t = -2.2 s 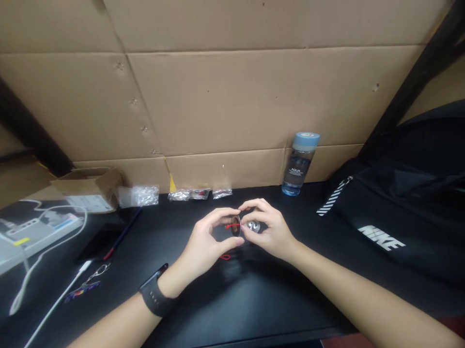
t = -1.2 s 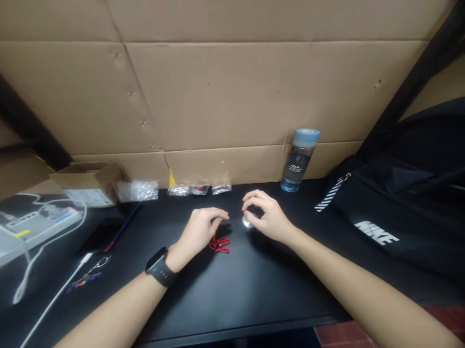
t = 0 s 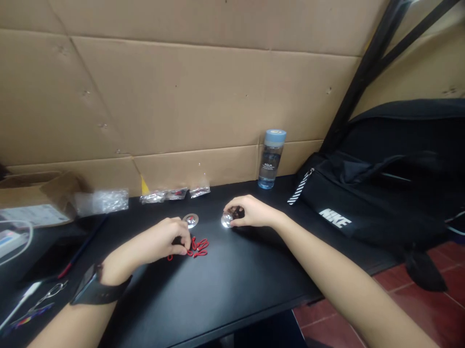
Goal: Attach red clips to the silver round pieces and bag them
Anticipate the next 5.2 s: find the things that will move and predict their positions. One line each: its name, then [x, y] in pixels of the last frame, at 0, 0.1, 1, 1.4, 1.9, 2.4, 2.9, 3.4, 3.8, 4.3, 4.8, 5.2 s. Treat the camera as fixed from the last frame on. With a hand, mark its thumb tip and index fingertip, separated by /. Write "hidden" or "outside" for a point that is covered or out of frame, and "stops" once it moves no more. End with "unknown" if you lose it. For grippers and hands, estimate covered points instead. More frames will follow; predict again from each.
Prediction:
silver round piece: [228, 219] [228, 218] [208, 216] [205, 218] [205, 221] [204, 222] [205, 221] [206, 222] [209, 216] [208, 216] [207, 219] [207, 220]
left hand: [188, 251]/[186, 252] [188, 246]/[186, 248] [208, 220]/[210, 221] [210, 221]/[208, 227] [208, 219]/[207, 224] [210, 220]/[212, 223] [204, 218]/[208, 222] [207, 221]/[207, 234] [207, 223]/[211, 221] [209, 221]/[209, 221] [211, 222]/[211, 219] [207, 222]/[209, 223]
right hand: [232, 225]/[224, 215] [232, 223]/[224, 212] [216, 229]/[213, 203] [215, 232]/[212, 206] [213, 235]/[209, 209] [211, 236]/[206, 219] [208, 238]/[207, 213] [211, 240]/[205, 213] [211, 233]/[209, 206] [212, 234]/[210, 205] [211, 236]/[208, 207] [210, 238]/[209, 211]

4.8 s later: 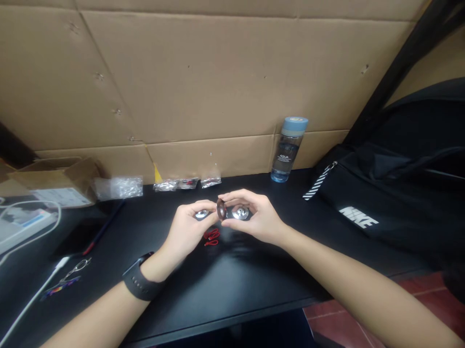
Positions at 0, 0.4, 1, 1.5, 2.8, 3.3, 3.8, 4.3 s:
silver round piece: [202, 214] [202, 214] [202, 214] [202, 214] [202, 214] [198, 207] [194, 202] [192, 198]
silver round piece: [221, 210] [221, 211] [222, 209] [219, 206] [217, 212] [221, 232] [208, 222] [201, 210]
red clip: [215, 213] [214, 213] [222, 210] [214, 210] [225, 213] [225, 223] [210, 214] [201, 208]
left hand: [224, 213]/[223, 211] [220, 213]/[221, 214] [218, 205]/[221, 202] [225, 216]/[222, 198] [225, 223]/[221, 205] [226, 226]/[227, 229] [209, 215]/[209, 218] [190, 193]/[191, 193]
right hand: [224, 228]/[221, 198] [223, 230]/[222, 202] [224, 225]/[223, 201] [228, 214]/[226, 207] [234, 215]/[235, 217] [231, 222]/[233, 223] [235, 212]/[230, 215] [238, 208]/[233, 209]

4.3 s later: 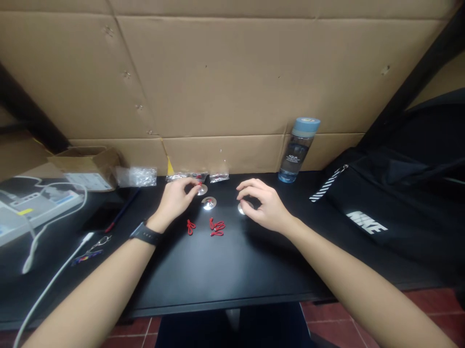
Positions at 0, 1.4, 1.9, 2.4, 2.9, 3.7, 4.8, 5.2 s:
silver round piece: [201, 190] [195, 200] [190, 187] [197, 182] [219, 195] [223, 193] [224, 200] [225, 200]
silver round piece: [209, 203] [207, 204] [205, 205] [213, 191] [224, 196] [229, 195] [230, 202] [231, 202]
red clip: [199, 187] hidden [189, 184] [198, 186] hidden hidden hidden hidden
red clip: [209, 201] hidden [209, 200] [217, 198] [229, 195] hidden hidden [236, 204]
left hand: [200, 186]/[200, 186] [196, 195]/[199, 196] [190, 185]/[194, 183] [200, 183]/[199, 182] [223, 194]/[224, 191] [232, 205]/[235, 191] [226, 198]/[232, 192] [227, 199]/[232, 194]
right hand: [244, 202]/[239, 203] [214, 203]/[208, 200] [211, 204]/[205, 204] [219, 190]/[217, 193] [231, 197]/[226, 196] [235, 195]/[233, 194] [232, 211]/[225, 198] [235, 212]/[223, 199]

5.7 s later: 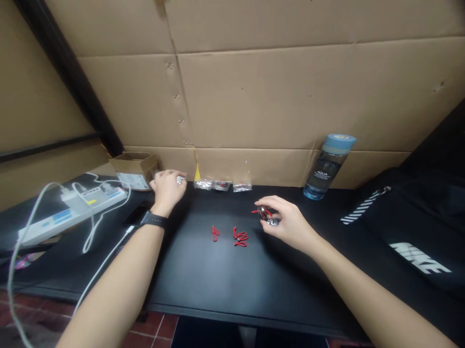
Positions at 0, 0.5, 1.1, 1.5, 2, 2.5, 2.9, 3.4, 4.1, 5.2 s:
larger clear plastic bag: [177, 180] [172, 179] [178, 180] [173, 176] [178, 179] [173, 172] [235, 196] [246, 203] [174, 185] [174, 185]
small clear bag of metal parts: hidden hidden hidden [179, 189] [179, 189] [179, 189] [179, 189] [179, 189] [176, 184] [237, 214]
left hand: [186, 181]/[188, 179] [164, 179]/[166, 176] [167, 175]/[167, 176] [161, 168]/[161, 160] [167, 175]/[166, 174] [171, 170]/[176, 179] [225, 189]/[221, 199] [236, 210]/[231, 207] [167, 179]/[164, 174] [225, 213]/[239, 220]

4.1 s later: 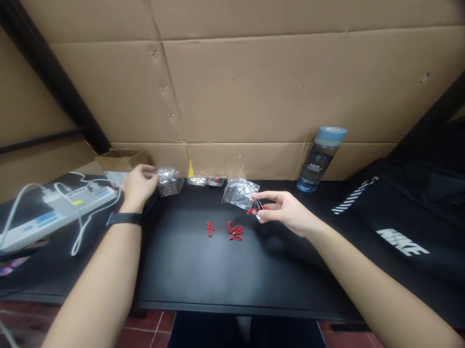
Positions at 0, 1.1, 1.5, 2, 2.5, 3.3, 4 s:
silver round piece: [257, 205] [260, 207] [264, 205] [264, 208] [263, 210] stops
silver round piece: [259, 205] [263, 207] [266, 205] [266, 208] [266, 210] stops
small clear bag of metal parts: [169, 181] [230, 208] [232, 202] [231, 199] [230, 202] [225, 197] [225, 200]
left hand: [158, 176]/[155, 171] [220, 208]/[234, 215] [221, 210]/[229, 207] [225, 209]/[227, 208] [225, 208]/[230, 207] stops
right hand: [257, 215]/[251, 198] [263, 215]/[251, 206] [262, 212]/[252, 202] [264, 214]/[260, 209] [265, 216]/[262, 214] [266, 218]/[260, 217] [270, 219]/[262, 217]

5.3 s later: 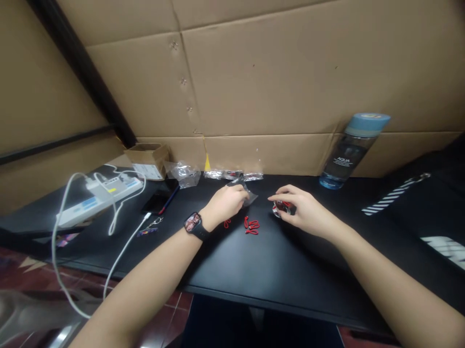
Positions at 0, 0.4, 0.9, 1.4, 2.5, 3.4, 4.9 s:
silver round piece: [278, 206] [278, 206] [276, 204] [259, 205] [252, 208] [257, 208] [263, 202]
silver round piece: [280, 206] [280, 206] [278, 204] [261, 206] [255, 208] [259, 209] [265, 203]
red clip: [286, 206] [286, 206] [284, 205] [268, 207] hidden [265, 210] [272, 206]
small clear bag of metal parts: [243, 193] [240, 192] [241, 194] [254, 189] [258, 187] stops
left hand: [241, 200]/[247, 200] [243, 203]/[247, 204] [239, 200]/[245, 200] [249, 201]/[255, 196] [240, 199]/[246, 199] [246, 208]/[253, 209] [250, 213]/[260, 209]
right hand: [278, 210]/[268, 202] [277, 211]/[268, 203] [278, 212]/[267, 200] [261, 212]/[258, 204] [257, 216]/[257, 209] [258, 213]/[253, 209] [263, 204]/[262, 204]

